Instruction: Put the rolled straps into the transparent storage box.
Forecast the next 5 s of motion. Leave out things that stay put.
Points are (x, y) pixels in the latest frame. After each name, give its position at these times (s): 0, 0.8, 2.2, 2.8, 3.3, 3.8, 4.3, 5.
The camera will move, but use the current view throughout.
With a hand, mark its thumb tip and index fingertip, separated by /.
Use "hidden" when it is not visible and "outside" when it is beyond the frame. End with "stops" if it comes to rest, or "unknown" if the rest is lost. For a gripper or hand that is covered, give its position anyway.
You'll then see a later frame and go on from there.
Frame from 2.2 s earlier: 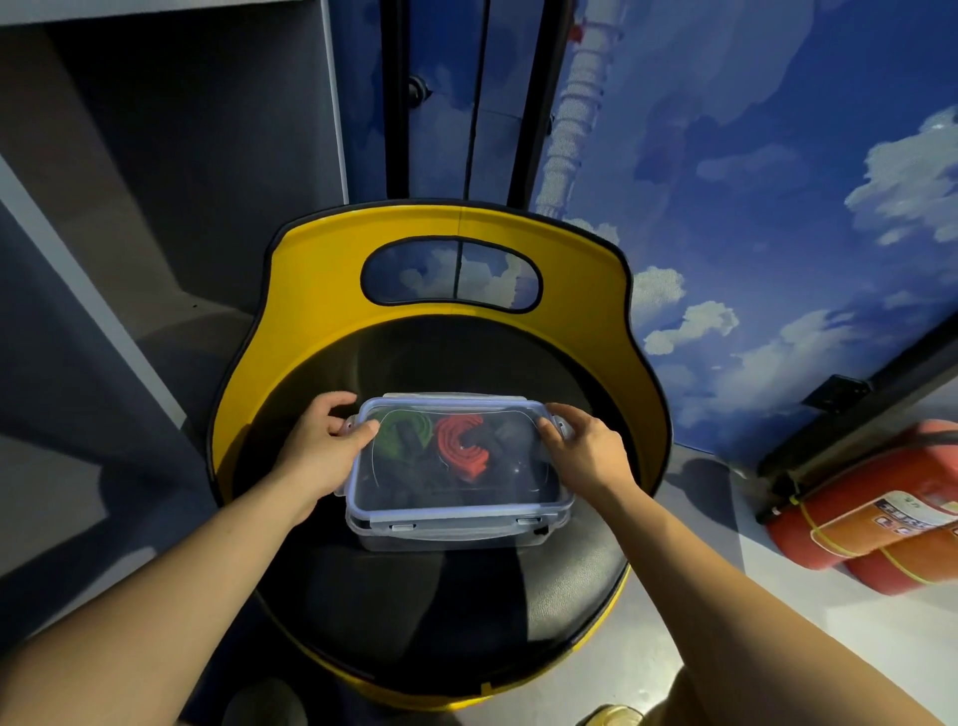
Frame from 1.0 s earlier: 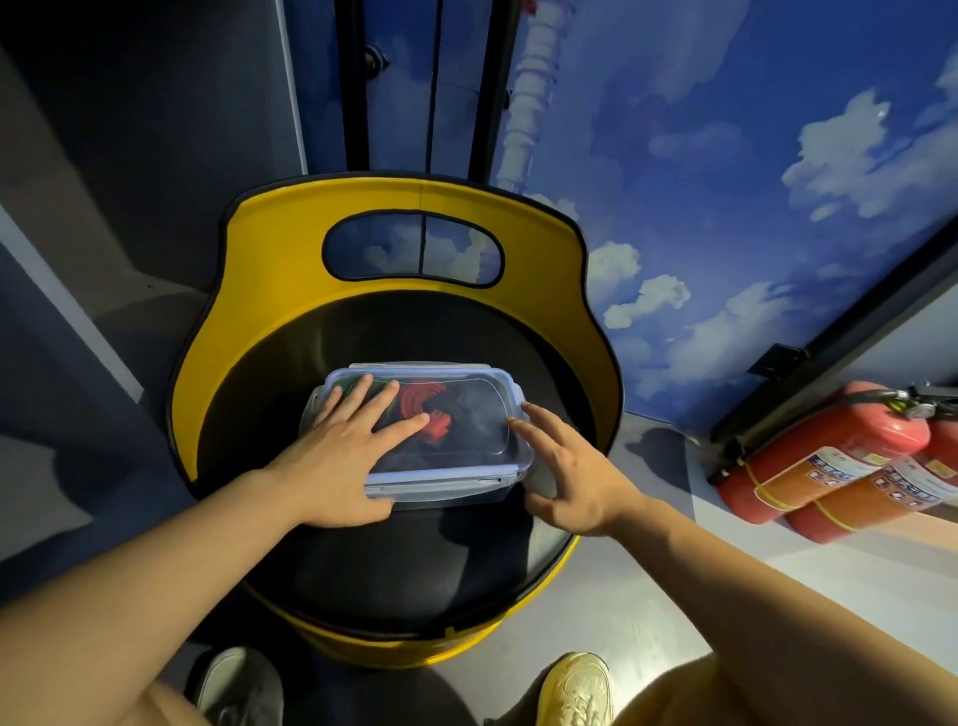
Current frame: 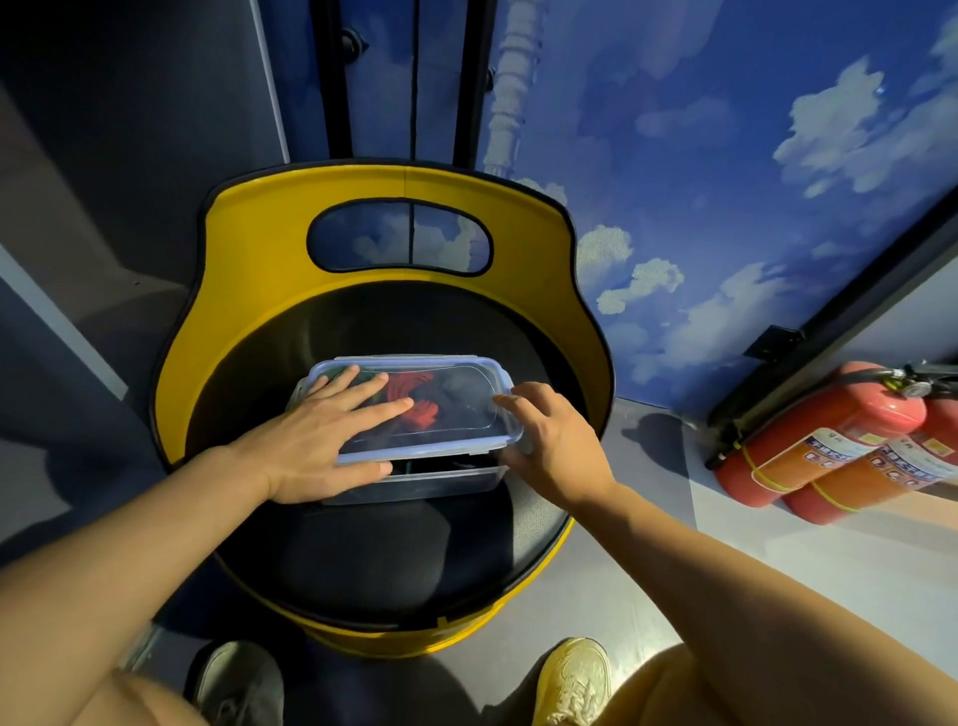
left hand: (388, 467)/(412, 401) (389, 484)/(414, 406) (313, 398)/(311, 405) (308, 396)/(307, 370) (312, 386)/(309, 352) (389, 401)/(377, 364) (431, 438)/(386, 364) (413, 425)/(385, 364)
right hand: (498, 448)/(499, 401) (518, 454)/(501, 404) (489, 388)/(502, 364) (487, 393)/(492, 364) (497, 379)/(495, 362) (439, 391)/(455, 359) (423, 404)/(451, 359) (421, 414)/(460, 361)

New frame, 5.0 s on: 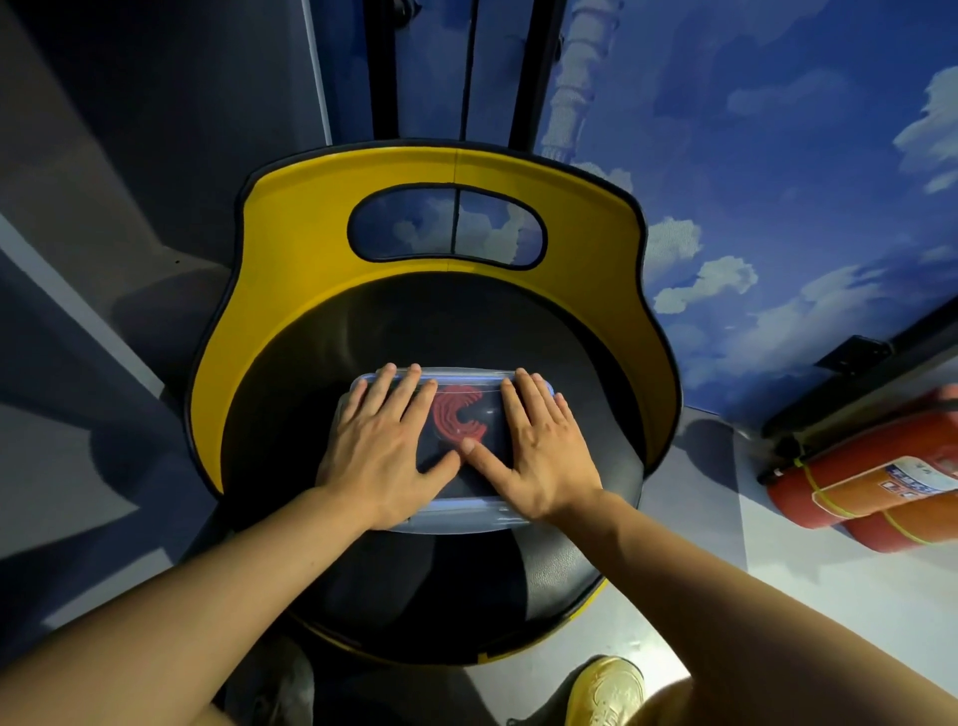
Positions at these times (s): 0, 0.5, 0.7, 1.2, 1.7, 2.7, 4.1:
clear lid with blue rim: (454, 443) (451, 441) (450, 438) (452, 438) (451, 439) (452, 411) (449, 397)
transparent storage box: (454, 454) (454, 454) (454, 454) (452, 451) (451, 452) (452, 431) (449, 418)
left hand: (460, 447)/(430, 374) (386, 393)/(349, 351) (373, 386)/(343, 362) (358, 385)/(349, 366) (341, 425)/(335, 403) (418, 481)/(423, 414) (384, 416)/(362, 367)
right hand: (469, 437)/(511, 374) (510, 409)/(537, 370) (520, 405)/(548, 371) (535, 404)/(553, 379) (564, 431)/(558, 411) (496, 484)/(517, 396) (503, 462)/(523, 396)

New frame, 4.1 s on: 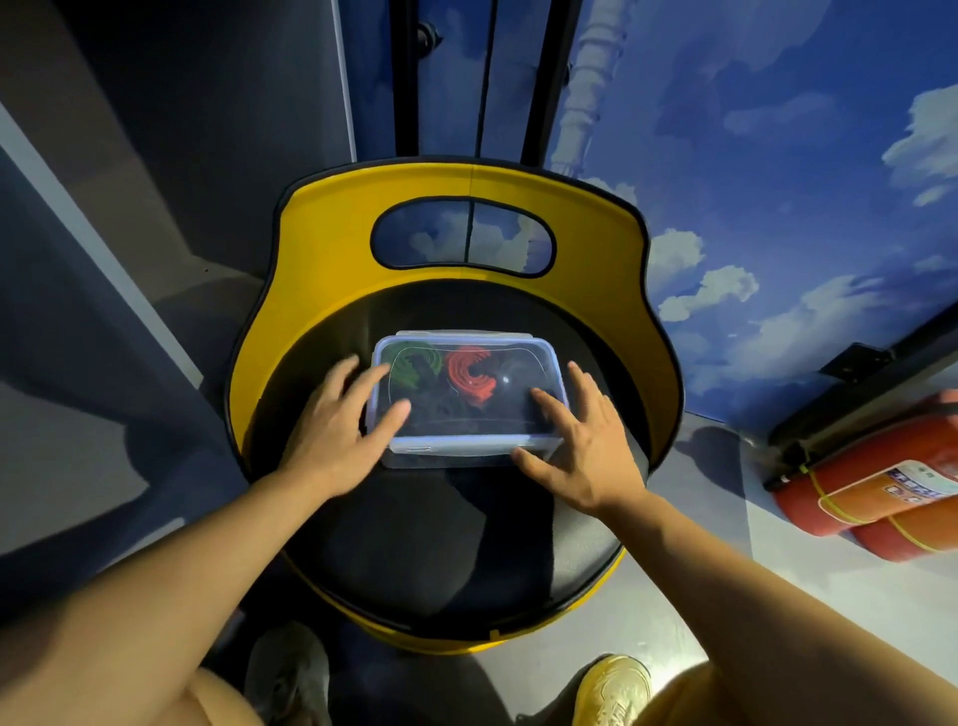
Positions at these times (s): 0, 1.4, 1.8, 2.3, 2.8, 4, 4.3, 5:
clear lid with blue rim: (465, 389) (446, 387) (455, 380) (463, 381) stops
transparent storage box: (465, 407) (447, 402) (456, 394) (463, 395) stops
left hand: (406, 404)/(386, 361) (439, 413)/(379, 380) (418, 382)/(360, 346) (408, 388)/(366, 347) (421, 459)/(429, 379) (420, 435)/(431, 400) (423, 431)/(431, 400) (420, 437)/(385, 383)
right hand: (515, 449)/(533, 389) (520, 397)/(531, 421) (528, 396)/(533, 411) (531, 420)/(540, 401) (539, 449)/(529, 394) (527, 438)/(516, 398) (526, 433)/(515, 398) (506, 438)/(533, 392)

